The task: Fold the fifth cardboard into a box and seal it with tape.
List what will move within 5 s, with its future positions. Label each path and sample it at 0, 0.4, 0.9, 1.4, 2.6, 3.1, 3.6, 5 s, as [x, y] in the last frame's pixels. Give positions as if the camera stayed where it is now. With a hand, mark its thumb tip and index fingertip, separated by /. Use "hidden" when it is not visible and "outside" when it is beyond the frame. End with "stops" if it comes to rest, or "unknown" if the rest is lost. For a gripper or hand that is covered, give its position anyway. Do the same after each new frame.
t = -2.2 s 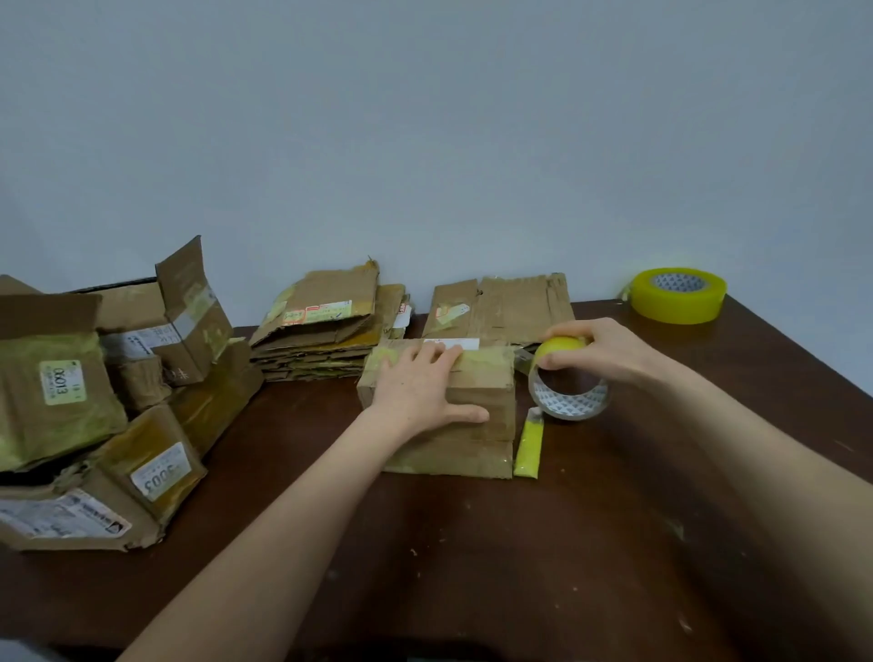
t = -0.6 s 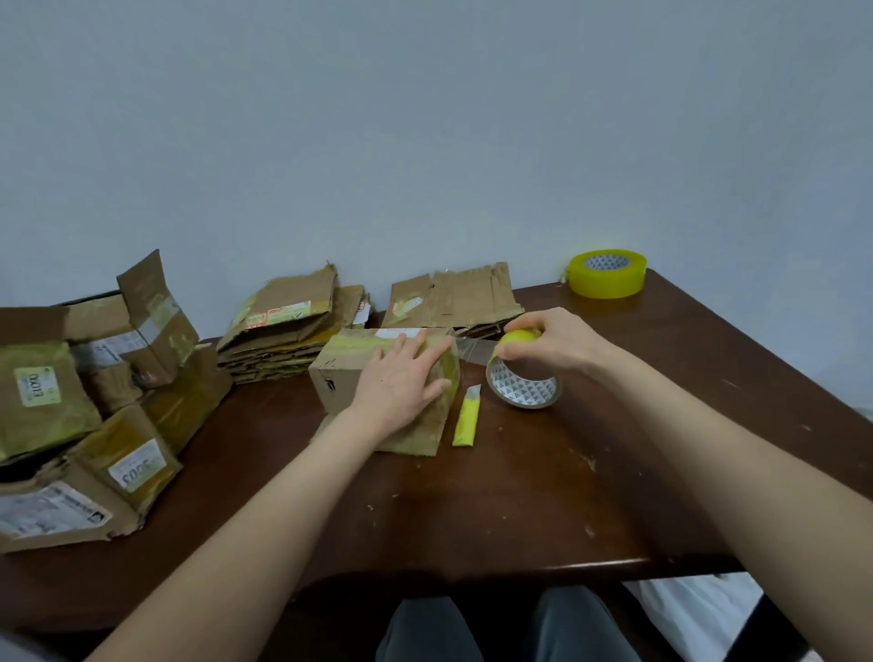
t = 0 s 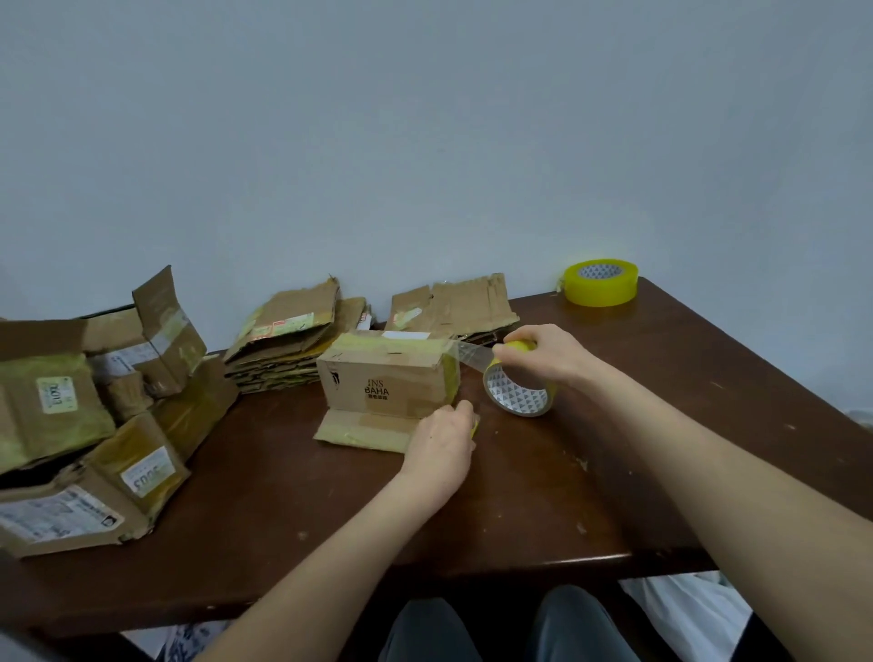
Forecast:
thin roll of yellowish packing tape: [518, 379] [514, 380] [520, 384] [522, 383] [525, 383] [520, 385] [539, 351] [592, 353]
yellow utility knife: [444, 364] [427, 325] [442, 344] [436, 343] [458, 356] [459, 362] [488, 394] [488, 430]
left hand: [469, 432]/[468, 408] [426, 327]/[419, 330] [436, 338]/[432, 349] [432, 338]/[430, 347] [457, 349]/[455, 345] [455, 357]/[452, 355] [492, 391]/[481, 382] [552, 318]/[564, 314]
right hand: [493, 346]/[502, 341] [490, 346]/[494, 350] [485, 355]/[502, 357] [492, 355]/[508, 356] [500, 352]/[500, 351] [495, 354]/[496, 353] [528, 311]/[525, 313] [568, 340]/[575, 324]

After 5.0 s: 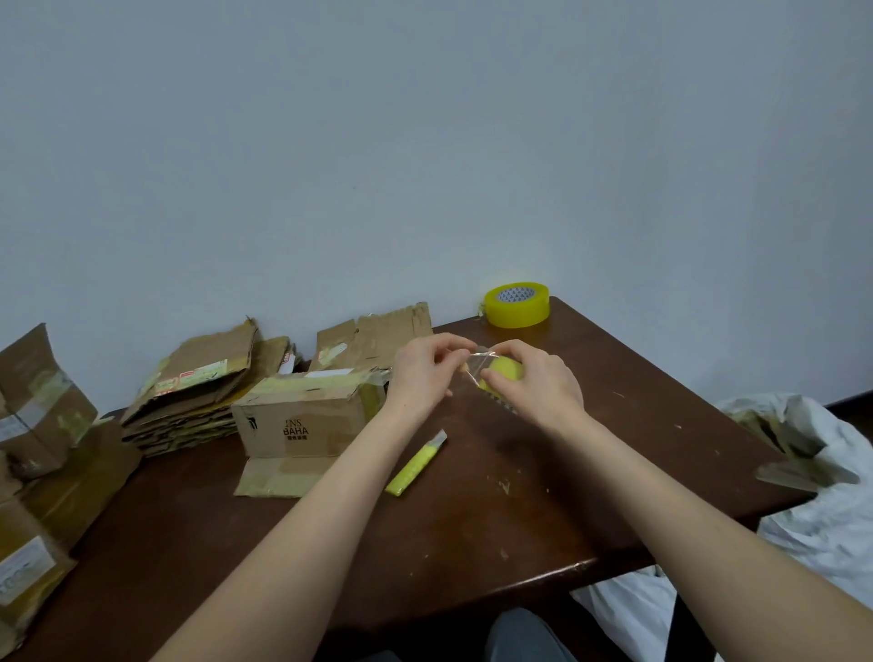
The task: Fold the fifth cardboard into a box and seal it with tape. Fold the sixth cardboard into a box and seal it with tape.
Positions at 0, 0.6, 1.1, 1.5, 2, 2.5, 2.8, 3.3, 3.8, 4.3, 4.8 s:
small printed cardboard box with white shipping label: [306, 424] [306, 424] [311, 433] [318, 438] [175, 399] [177, 468] [166, 467] [147, 487] stops
creased plain brown cardboard box: [372, 340] [372, 340] [372, 340] [372, 340] [372, 340] [372, 340] [372, 340] [369, 342] [344, 294] [307, 376] [303, 395]
thin roll of yellowish packing tape: [502, 379] [513, 402] [471, 410] stops
left hand: [465, 348]/[475, 343] [416, 335]/[415, 341] [286, 379]/[270, 389] [271, 390]/[265, 413] [84, 405]/[34, 392] [84, 513]/[48, 466] [134, 476]/[150, 438] [326, 360]/[317, 348] [310, 306]/[252, 311] [276, 397]/[191, 351] [259, 387]/[186, 343]
right hand: [482, 367]/[488, 351] [488, 397]/[490, 373] [326, 390]/[361, 363] [351, 385]/[362, 395] [223, 385]/[251, 368] [225, 418]/[253, 404] [215, 433]/[217, 439] [415, 333]/[442, 322] [400, 297]/[396, 294] [333, 400]/[343, 357] [337, 412]/[352, 354]

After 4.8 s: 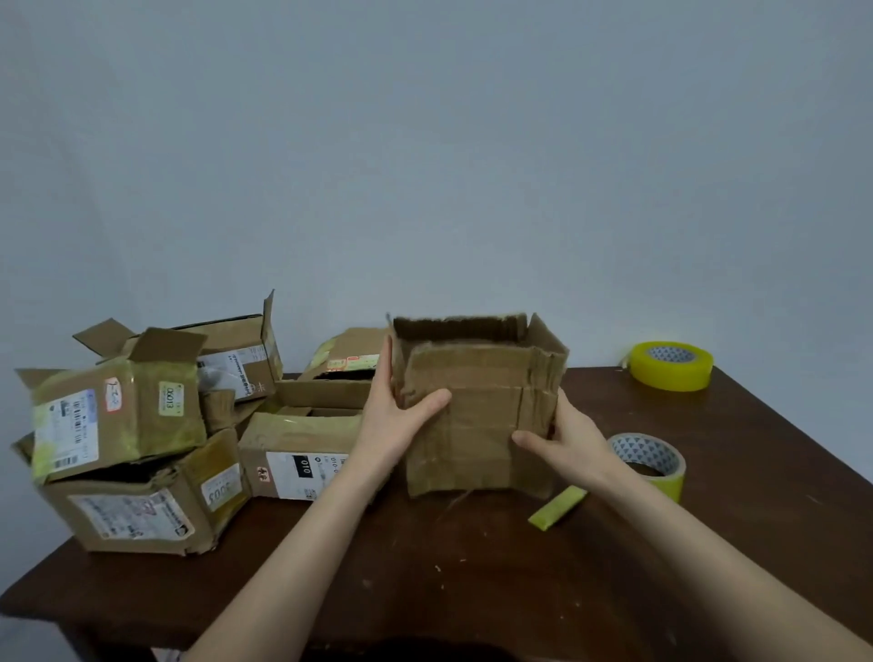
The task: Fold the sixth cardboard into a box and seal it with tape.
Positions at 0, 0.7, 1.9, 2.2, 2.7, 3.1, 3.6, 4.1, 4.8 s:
creased plain brown cardboard box: [476, 407] [468, 421] [478, 431] [477, 424] [481, 415] [480, 417] [488, 424] [505, 438] [524, 445]
left hand: [456, 391]/[393, 336] [441, 387]/[417, 349] [453, 401]/[452, 360] [443, 387]/[452, 350] [430, 376]/[446, 353] [457, 367]/[414, 311] [486, 393]/[464, 346] [521, 410]/[513, 359] [552, 414]/[550, 370]
right hand: [506, 431]/[524, 379] [494, 402]/[519, 331] [506, 390]/[493, 369] [498, 327]/[515, 311] [501, 314]/[515, 327] [528, 329]/[526, 321] [511, 401]/[509, 357] [521, 416]/[523, 365] [559, 435]/[554, 381]

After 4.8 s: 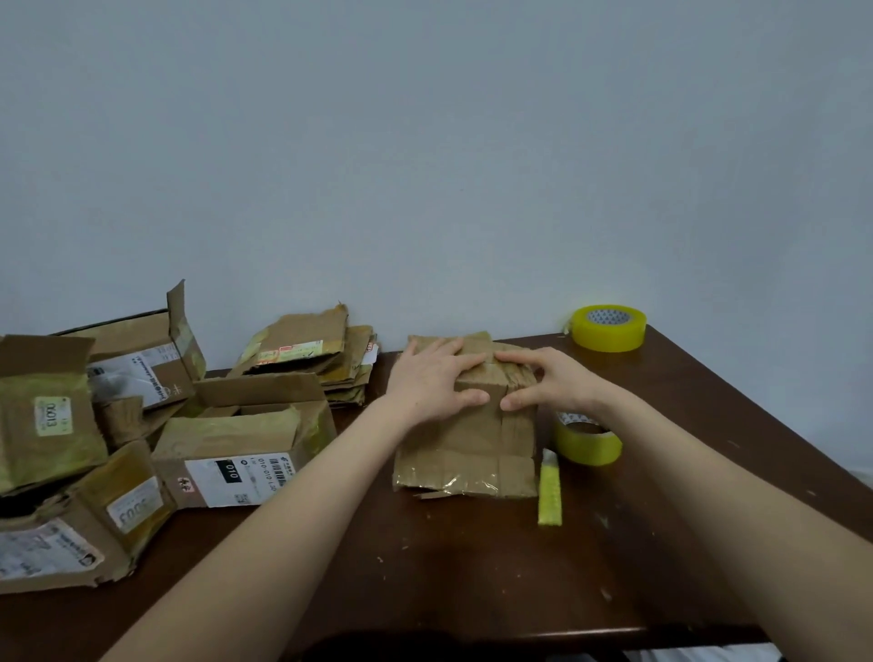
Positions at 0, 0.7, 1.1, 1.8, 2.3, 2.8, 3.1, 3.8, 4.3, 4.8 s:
creased plain brown cardboard box: [465, 423] [455, 365] [465, 426] [470, 430] [471, 432] [474, 435] [470, 429] [463, 431] [474, 439] [469, 442]
thin roll of yellowish packing tape: [588, 435] [588, 435] [588, 435] [588, 435] [583, 426] [542, 332] [490, 335] [463, 341] [486, 355] [471, 372]
left hand: [489, 390]/[486, 344] [377, 341]/[406, 375] [394, 435]/[383, 428] [479, 403]/[473, 365] [477, 405]/[475, 367] [478, 407]/[475, 367] [442, 355]/[450, 354] [407, 339]/[423, 359] [400, 347]/[409, 364] [390, 353]/[393, 381]
right hand: [498, 410]/[492, 355] [508, 348]/[502, 309] [494, 403]/[482, 358] [528, 359]/[532, 350] [590, 430]/[573, 426] [574, 310]/[558, 315] [517, 314]/[500, 320] [450, 337]/[453, 302] [445, 324]/[474, 316] [430, 344]/[445, 331]

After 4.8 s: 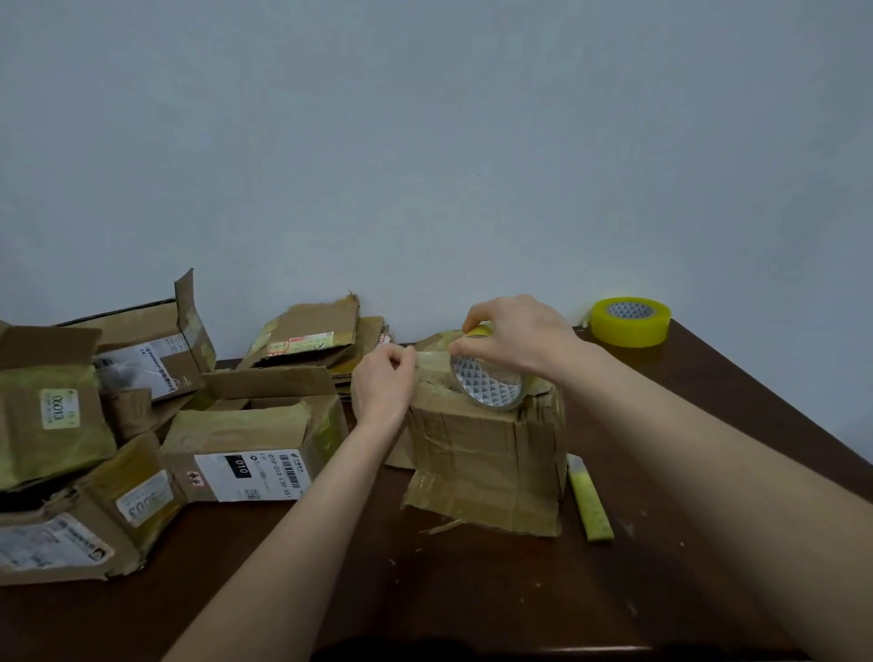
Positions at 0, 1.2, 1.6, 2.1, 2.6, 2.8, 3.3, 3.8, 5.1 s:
creased plain brown cardboard box: [484, 441] [492, 438] [497, 440] [501, 436] [487, 436] [490, 435] [489, 434] [486, 431] [493, 422]
thin roll of yellowish packing tape: [488, 369] [528, 360] [580, 369] [566, 353] [574, 360] [576, 367] [628, 410] [629, 415] [652, 448]
yellow utility knife: [589, 500] [589, 500] [589, 500] [589, 500] [589, 500] [589, 500] [589, 500] [589, 500] [581, 467]
left hand: [403, 346]/[406, 376] [478, 416]/[459, 357] [516, 425]/[501, 360] [545, 424]/[529, 363] [525, 432]/[516, 356] [523, 431]/[525, 362] [519, 424]/[533, 371] [558, 421]/[554, 368] [574, 468]/[556, 463]
right hand: [445, 338]/[461, 325] [495, 331]/[507, 309] [541, 331]/[546, 336] [564, 339]/[582, 331] [577, 350]/[577, 314] [570, 334]/[565, 312] [608, 386]/[599, 366] [602, 382]/[600, 374] [614, 398]/[621, 405]

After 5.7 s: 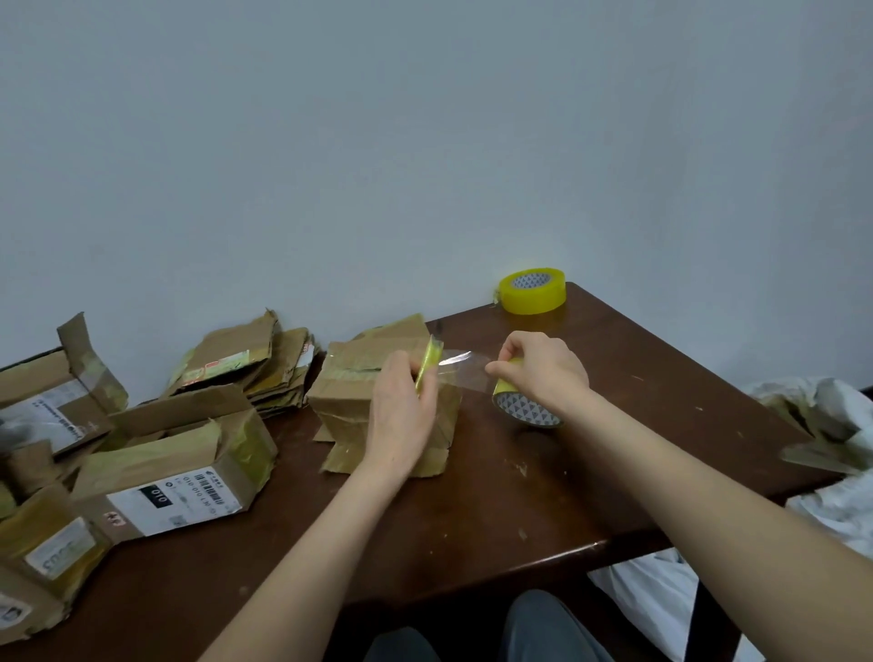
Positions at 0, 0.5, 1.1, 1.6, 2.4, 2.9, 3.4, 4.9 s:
thin roll of yellowish packing tape: [527, 393] [529, 400] [522, 391] [532, 399] [530, 400] [528, 401] [546, 376] hidden
yellow utility knife: [428, 363] [443, 380] [453, 373] [439, 342] [446, 377] [447, 377] [448, 391] [497, 430]
left hand: [430, 361]/[427, 373] [442, 371]/[431, 389] [454, 369]/[440, 375] [433, 348]/[436, 357] [444, 373]/[433, 375] [444, 372]/[436, 387] [442, 391]/[432, 400] [437, 289]/[435, 316]
right hand: [489, 361]/[501, 365] [499, 355]/[503, 367] [499, 347]/[499, 355] [509, 352]/[510, 362] [506, 354]/[508, 364] [502, 354]/[503, 365] [532, 325]/[534, 336] [556, 377]/[558, 365]

